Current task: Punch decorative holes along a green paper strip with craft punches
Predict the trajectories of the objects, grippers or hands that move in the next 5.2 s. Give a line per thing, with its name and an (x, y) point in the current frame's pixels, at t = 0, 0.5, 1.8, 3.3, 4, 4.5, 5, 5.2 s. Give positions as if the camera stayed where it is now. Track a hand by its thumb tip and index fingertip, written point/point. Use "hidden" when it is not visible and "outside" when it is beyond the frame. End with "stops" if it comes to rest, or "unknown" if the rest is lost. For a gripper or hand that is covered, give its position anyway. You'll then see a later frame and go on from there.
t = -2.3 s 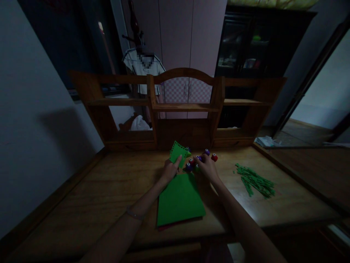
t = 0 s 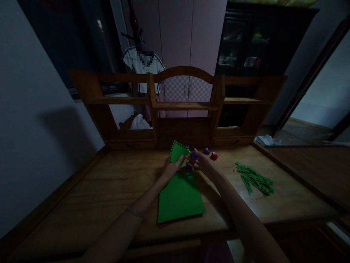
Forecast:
purple craft punch: (194, 156) (194, 155) (197, 154) (198, 154) (199, 154) (201, 155) stops
right hand: (196, 151)/(193, 153) (196, 150)/(194, 152) (199, 149)/(196, 151) (201, 148)/(198, 151) (201, 148)/(198, 152) (202, 147)/(199, 151) (203, 148)/(203, 153) (200, 150)/(201, 153)

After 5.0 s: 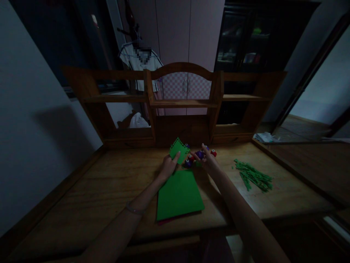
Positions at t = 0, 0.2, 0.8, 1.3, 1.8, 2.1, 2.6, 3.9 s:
right hand: (202, 146)/(202, 150) (199, 148)/(200, 151) (197, 151)/(199, 150) stops

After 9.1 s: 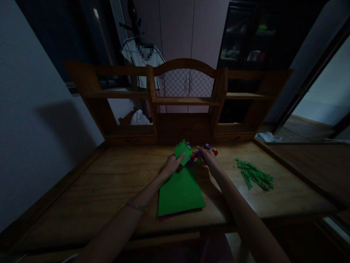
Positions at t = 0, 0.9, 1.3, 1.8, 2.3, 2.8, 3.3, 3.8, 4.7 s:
right hand: (199, 147)/(197, 153) (199, 147)/(196, 153) (200, 147)/(198, 151) (200, 147)/(197, 152) (199, 148)/(198, 155) (197, 149)/(198, 156) (196, 150)/(198, 156) (196, 152)/(192, 154) (194, 152)/(194, 154)

